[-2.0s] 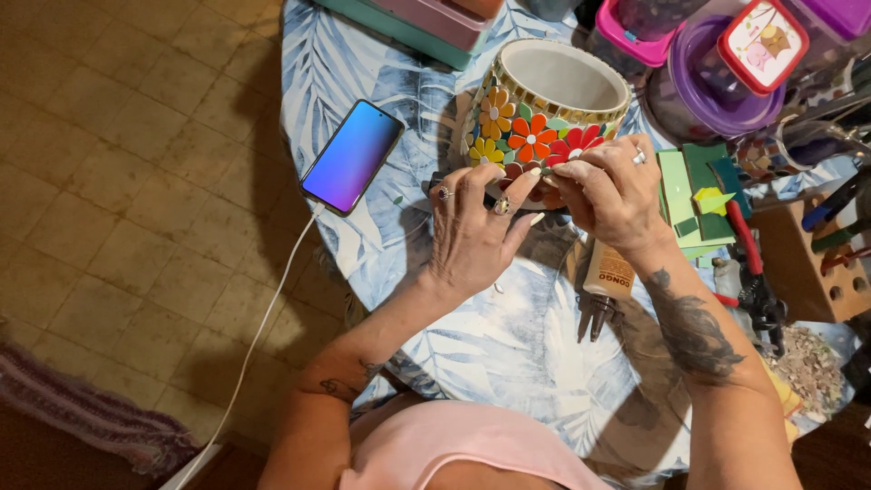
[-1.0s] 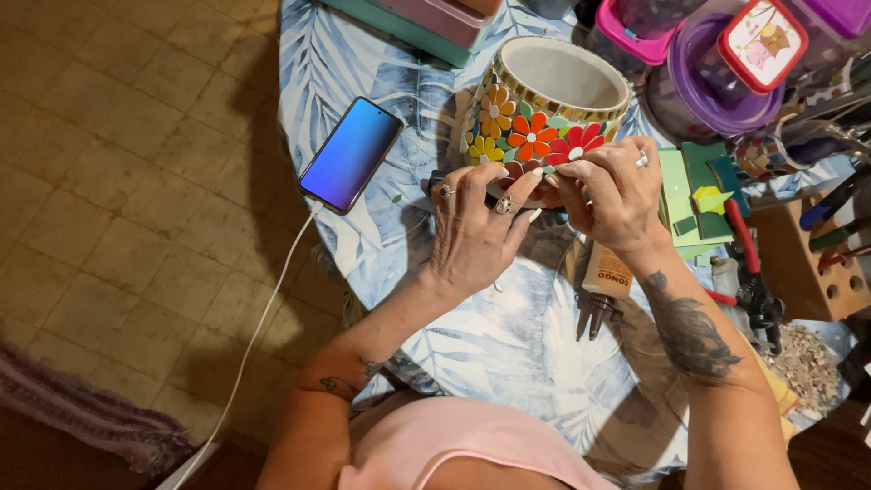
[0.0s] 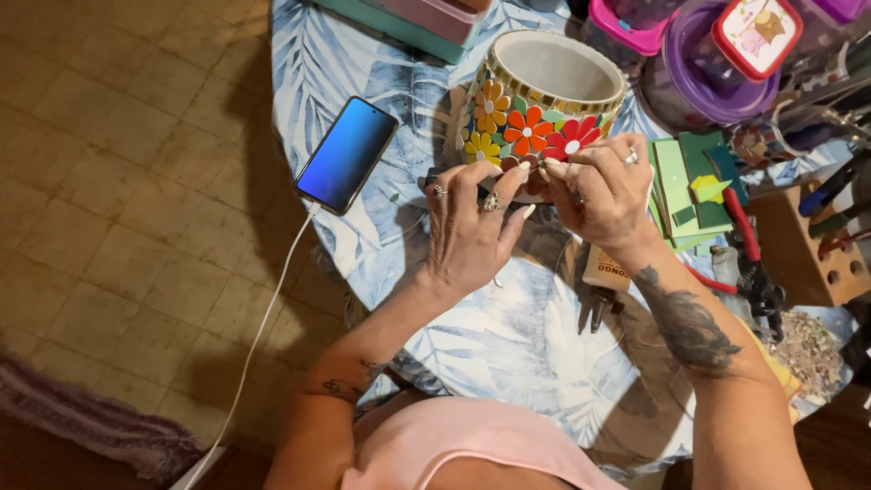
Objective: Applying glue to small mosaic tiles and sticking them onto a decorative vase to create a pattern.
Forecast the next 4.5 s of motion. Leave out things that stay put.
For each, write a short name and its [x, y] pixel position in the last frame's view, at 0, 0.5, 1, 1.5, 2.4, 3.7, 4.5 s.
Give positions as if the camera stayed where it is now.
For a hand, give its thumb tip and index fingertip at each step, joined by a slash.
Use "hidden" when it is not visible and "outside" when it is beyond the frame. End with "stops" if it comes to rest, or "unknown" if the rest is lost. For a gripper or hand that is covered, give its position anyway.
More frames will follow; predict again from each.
left hand: [523, 206]/[524, 173] [525, 207]/[531, 170] [524, 204]/[535, 168] [523, 204]/[540, 169] [510, 202]/[511, 165] [539, 188]/[549, 164] [551, 177]/[548, 172]
right hand: [549, 166]/[563, 171] [548, 166]/[561, 177] [555, 164]/[561, 168] [553, 174]/[558, 185] [544, 156]/[593, 137] [566, 159]/[574, 168] [571, 164]/[579, 168]

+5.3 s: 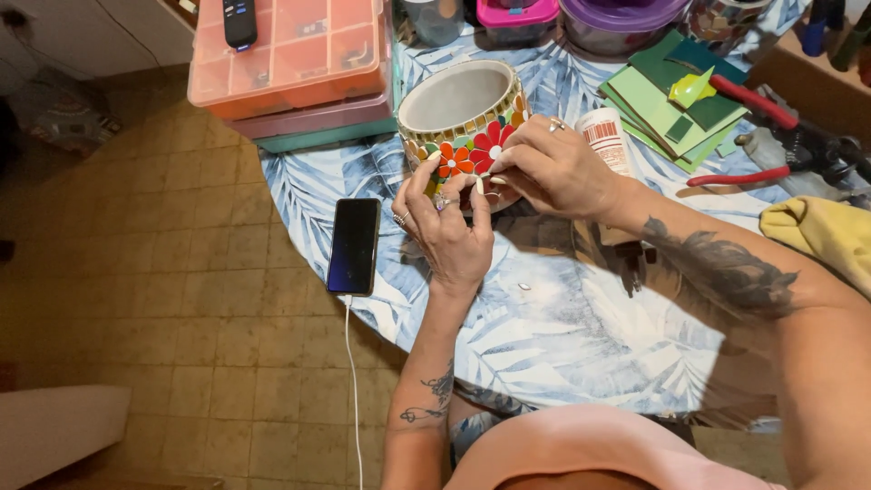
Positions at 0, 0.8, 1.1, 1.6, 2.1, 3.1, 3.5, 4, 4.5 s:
small green mosaic tile: [485, 177] [482, 177] [481, 177] [481, 178] [481, 179] [480, 180] [481, 178] [492, 177] [577, 165]
left hand: [474, 184]/[469, 182] [474, 184]/[471, 182] [474, 184]/[471, 182] [473, 186]/[470, 182] [473, 186]/[470, 181] [470, 189]/[470, 183] [460, 194]/[459, 183] [456, 196]/[458, 189] [504, 214]/[480, 168]
right hand: [496, 171]/[502, 167] [490, 171]/[497, 166] [487, 176]/[494, 167] [484, 179]/[491, 169] [483, 177]/[492, 167] [481, 183]/[483, 172] [481, 181]/[485, 171] [491, 168]/[492, 165] [575, 169]/[582, 161]

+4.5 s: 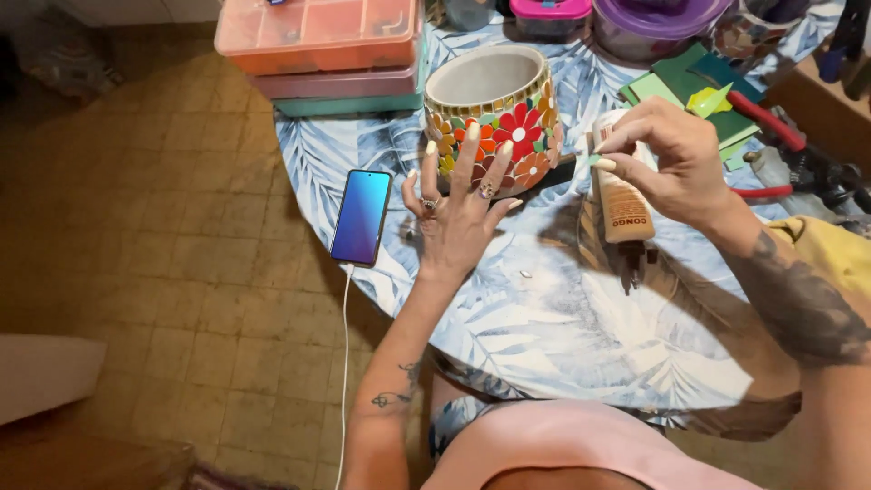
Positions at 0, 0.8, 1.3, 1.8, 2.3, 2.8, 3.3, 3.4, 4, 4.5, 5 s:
flower mosaic vase: [491, 120] [491, 120] [491, 120] [491, 120] [490, 119] [474, 127] [471, 127] [478, 131] [468, 143] [391, 205] [391, 205]
small green mosaic tile: [593, 159] [538, 254] [508, 306] stops
left hand: [517, 199]/[503, 147] [450, 277]/[433, 298] [450, 285]/[464, 288] [521, 225]/[519, 197] [450, 227]/[424, 196] [442, 217]/[427, 202] [442, 218]/[424, 204] stops
right hand: [598, 156]/[605, 149] [539, 303]/[546, 299] [525, 354]/[525, 344] [526, 123]/[501, 81] [526, 154]/[502, 114] [478, 161]/[464, 114] [446, 158]/[456, 103] [454, 157]/[473, 113] [455, 172]/[469, 121] [530, 234]/[508, 227] [499, 319]/[501, 299]

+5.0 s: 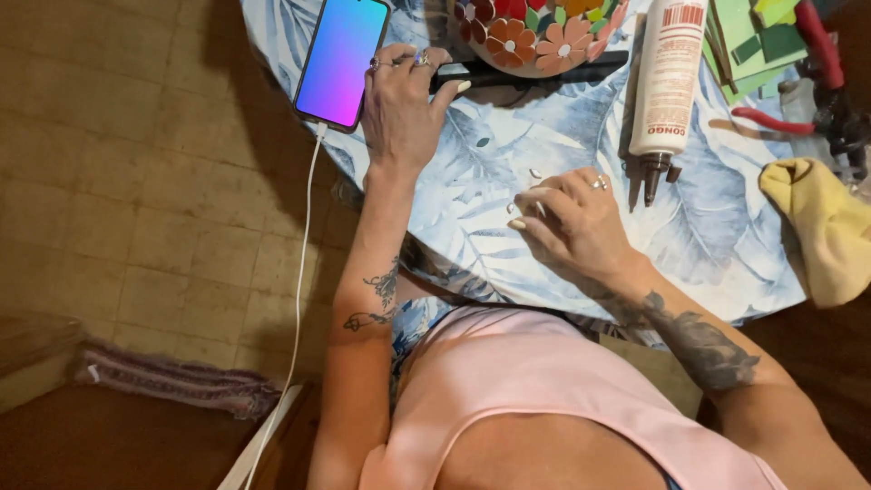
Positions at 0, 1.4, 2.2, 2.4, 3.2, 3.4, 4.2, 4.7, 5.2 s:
small green mosaic tile: [510, 208] [559, 105] [590, 89] [581, 103] [554, 116] [555, 104] hidden hidden [512, 177]
left hand: [464, 85]/[443, 61] [462, 90]/[436, 57] [566, 137]/[554, 98] [566, 130]/[561, 106] [547, 124]/[545, 116] [546, 112]/[549, 101] [487, 88]/[492, 73] [439, 104]/[445, 96] [481, 151]/[477, 126]
right hand: [519, 219]/[525, 197] [556, 108]/[580, 101] [609, 83]/[573, 98] [596, 93]/[561, 108] [586, 120]/[574, 106] [573, 112]/[580, 94] [575, 94]/[573, 87] [486, 206]/[497, 177] [514, 187]/[515, 178]

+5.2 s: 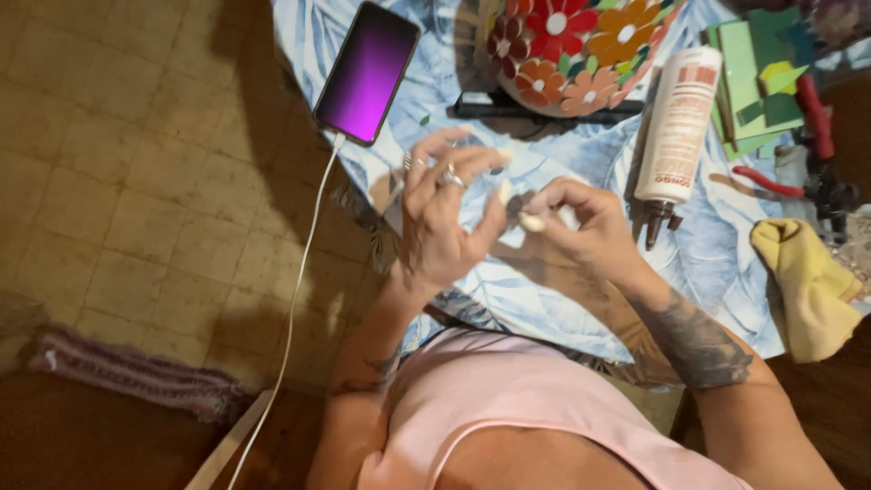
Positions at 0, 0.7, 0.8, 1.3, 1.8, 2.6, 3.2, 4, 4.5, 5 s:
small green mosaic tile: [524, 208] [586, 182] [588, 176] [600, 184] [594, 210] [596, 202] [589, 177] [575, 63] [568, 65] [564, 67]
left hand: [508, 186]/[509, 163] [588, 183]/[579, 183] [586, 178]/[578, 180] [607, 177]/[584, 186] [589, 199]/[570, 210] [574, 188]/[574, 213] [574, 182]/[581, 183] [545, 123]/[545, 87] [556, 119]/[552, 68] [549, 115]/[552, 71]
right hand: [529, 221]/[530, 212] [591, 177]/[567, 171] [597, 175]/[591, 149] [617, 182]/[611, 185] [603, 212]/[613, 218] [606, 209]/[611, 189] [597, 176]/[606, 174] [598, 63]/[584, 52] [595, 69]/[578, 52] [586, 69]/[582, 44]

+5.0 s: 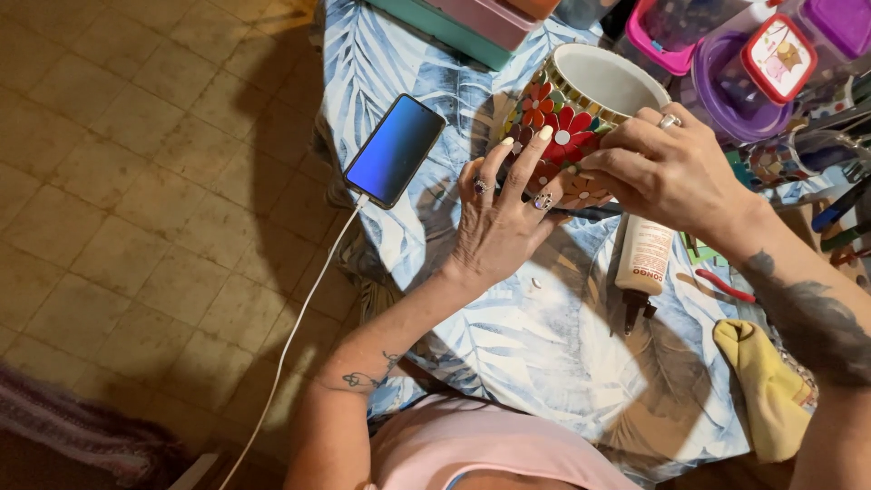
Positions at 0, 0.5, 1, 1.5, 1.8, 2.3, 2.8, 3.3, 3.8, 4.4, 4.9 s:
left hand: [555, 204]/[564, 171] [566, 208]/[566, 171] [558, 214]/[568, 164] [563, 227]/[574, 155] [567, 228]/[585, 158] [558, 224]/[582, 158] [557, 223]/[579, 165] [561, 239]/[572, 180] [557, 234]/[567, 180] [539, 230]/[552, 196] [533, 231]/[546, 199]
right hand: [589, 173]/[588, 154] [587, 165]/[592, 150] [585, 165]/[589, 153] [622, 148]/[646, 111] [634, 132]/[655, 82] [602, 166]/[624, 137] [597, 184]/[591, 171] [601, 172]/[601, 175] [595, 185]/[595, 178] [582, 198]/[578, 170] [581, 207]/[585, 167]

